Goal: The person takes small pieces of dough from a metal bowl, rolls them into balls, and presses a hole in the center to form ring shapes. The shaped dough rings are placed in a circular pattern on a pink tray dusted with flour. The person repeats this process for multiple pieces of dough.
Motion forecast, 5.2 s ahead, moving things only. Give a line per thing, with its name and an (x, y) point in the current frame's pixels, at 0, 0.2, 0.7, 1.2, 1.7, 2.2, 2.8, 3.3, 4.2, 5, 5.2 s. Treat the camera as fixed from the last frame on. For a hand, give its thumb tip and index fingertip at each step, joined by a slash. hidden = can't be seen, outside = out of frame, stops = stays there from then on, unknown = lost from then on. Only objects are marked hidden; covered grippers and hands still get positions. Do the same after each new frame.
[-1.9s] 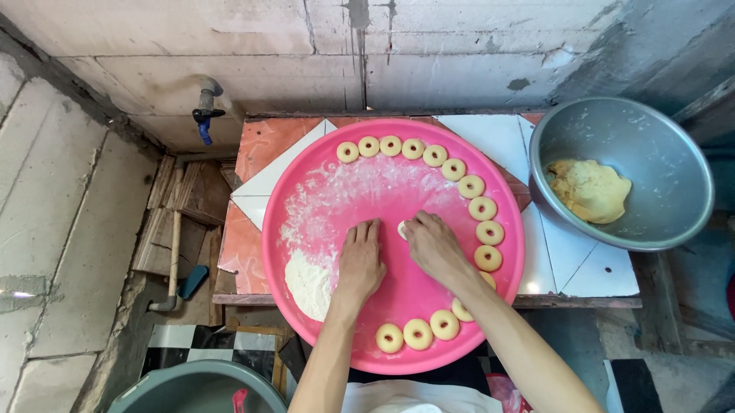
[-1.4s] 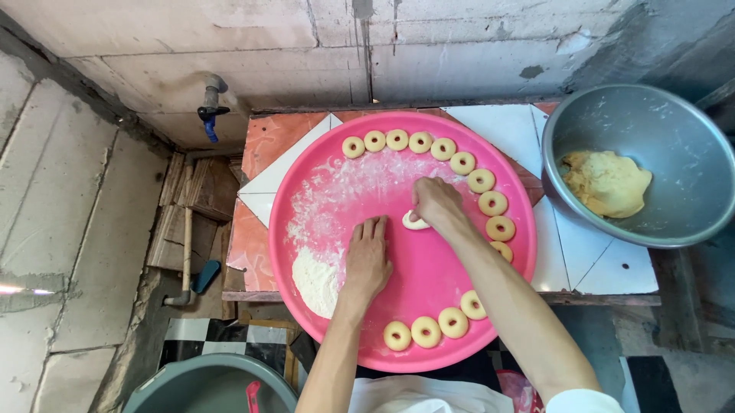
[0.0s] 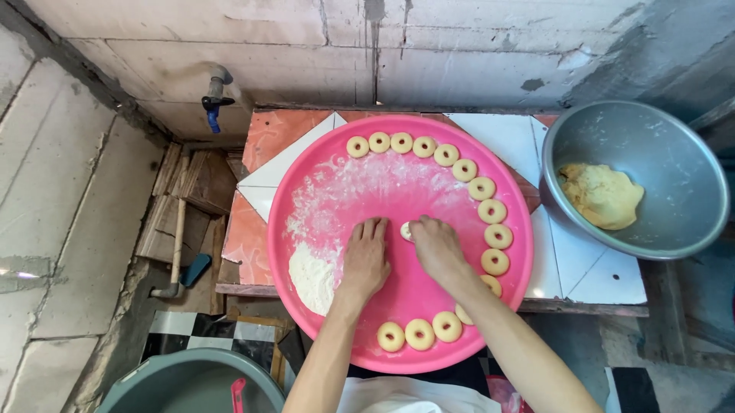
small piece of pale dough: (407, 231) (408, 226) (406, 228) (398, 220) (407, 234) (404, 230) (401, 225) (406, 228) (410, 229) (417, 212) (423, 209)
left hand: (382, 257)/(385, 222) (381, 257)/(384, 221) (383, 254)/(384, 222) (382, 260)/(384, 221) (385, 253)/(386, 221) (385, 250)/(387, 222) (386, 251)/(387, 220) (388, 248)/(387, 222) (397, 243)/(399, 222) (416, 215)/(415, 210) (420, 211)/(419, 207)
right hand: (417, 238)/(417, 240) (408, 223)/(414, 207) (416, 240)/(410, 235) (401, 219)/(402, 224) (411, 241)/(414, 216) (415, 245)/(403, 238) (403, 222)/(403, 222) (416, 243)/(406, 232) (424, 244)/(412, 228) (528, 244)/(536, 225) (527, 243)/(538, 224)

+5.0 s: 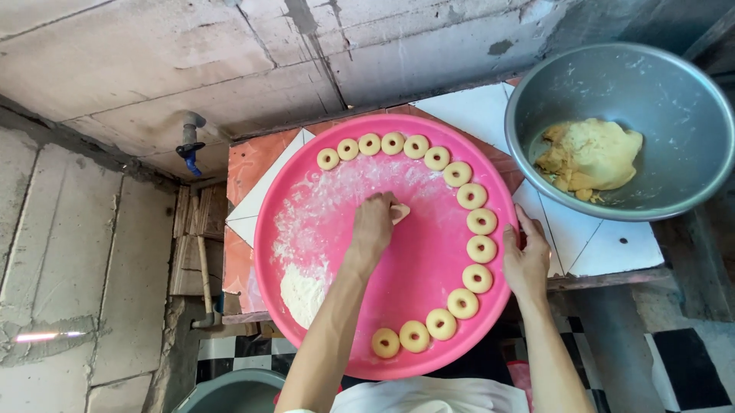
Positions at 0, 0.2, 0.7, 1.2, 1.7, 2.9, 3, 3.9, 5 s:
small piece of pale dough: (399, 212) (403, 208) (380, 241) (385, 230) (385, 228) (396, 214) (392, 216) (388, 237) (397, 235)
left hand: (398, 215)/(396, 210) (400, 211)/(398, 207) (373, 252)/(373, 249) (381, 227)/(379, 225) (377, 236)/(371, 219) (386, 214)/(389, 210) (390, 223)/(392, 216) (380, 248)/(377, 243) (391, 240)/(390, 219)

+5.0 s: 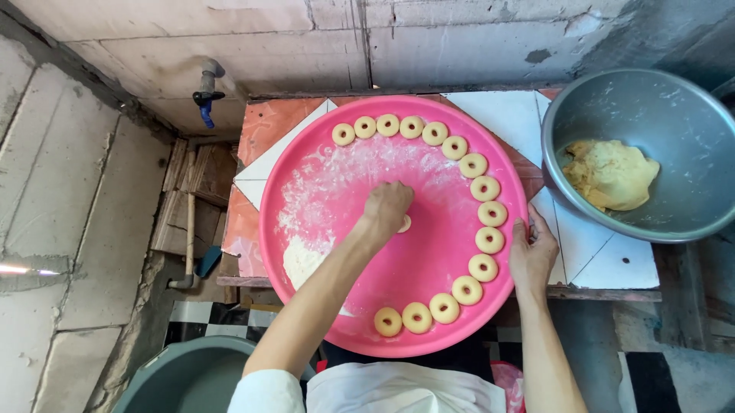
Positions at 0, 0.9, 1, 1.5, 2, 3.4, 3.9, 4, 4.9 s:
small piece of pale dough: (404, 224) (411, 222) (408, 222) (416, 217) (391, 216) (401, 202) (408, 199) (409, 200) (406, 214)
left hand: (398, 228)/(400, 207) (405, 223)/(405, 217) (403, 233)/(410, 222) (410, 215)/(410, 199) (383, 226)/(383, 223) (381, 217)/(391, 204) (402, 200)/(398, 190) (404, 198)/(403, 195) (399, 231)/(399, 216)

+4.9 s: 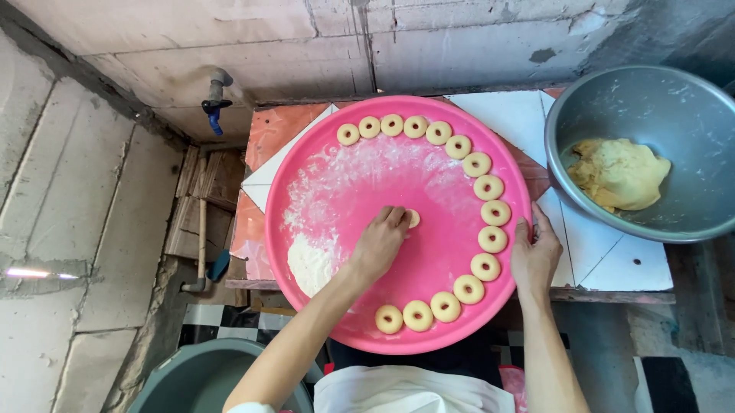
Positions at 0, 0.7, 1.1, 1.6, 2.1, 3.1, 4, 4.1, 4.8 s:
left hand: (405, 235)/(405, 220) (409, 221)/(410, 211) (418, 221)/(414, 197) (403, 229)/(400, 224) (421, 225)/(420, 208) (401, 220)/(398, 211) (399, 222)/(401, 219) (397, 217)/(395, 210) (393, 233)/(393, 231)

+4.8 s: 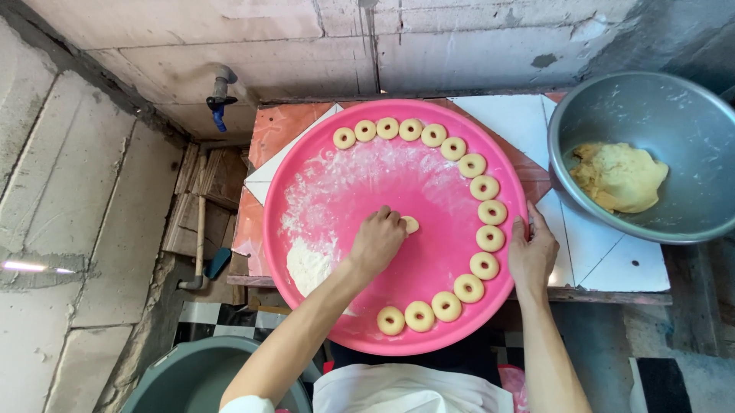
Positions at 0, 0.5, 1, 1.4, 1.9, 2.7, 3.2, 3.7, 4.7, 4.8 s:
small piece of pale dough: (410, 225) (420, 216) (424, 211) (413, 220) (421, 216) (414, 225) (417, 224) (419, 223) (428, 213) (428, 212)
left hand: (395, 232)/(395, 230) (409, 224)/(412, 216) (419, 212)/(418, 196) (400, 233)/(401, 223) (416, 219)/(414, 212) (410, 221)/(408, 223) (414, 223)/(418, 215) (412, 231)/(410, 215) (421, 213)/(419, 205) (421, 216)/(423, 208)

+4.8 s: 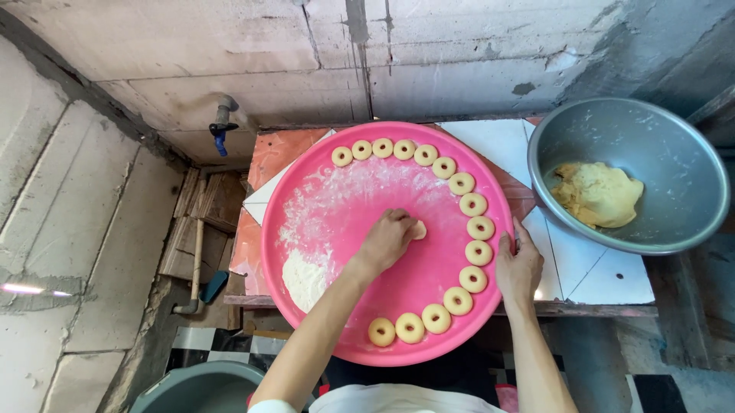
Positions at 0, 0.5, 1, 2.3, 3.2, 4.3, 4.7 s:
small piece of pale dough: (419, 229) (397, 239) (397, 239) (401, 231) (405, 253) hidden hidden
left hand: (412, 233)/(414, 226) (384, 243)/(388, 240) (394, 235)/(392, 233) (397, 228)/(395, 229) (394, 227)/(410, 206) (274, 219)/(269, 195) (274, 211)/(270, 196)
right hand: (500, 236)/(507, 217) (502, 237)/(510, 217) (503, 235)/(511, 216) (500, 239)/(507, 221) (430, 244)/(428, 219) (327, 254)/(329, 219) (351, 271)/(347, 232)

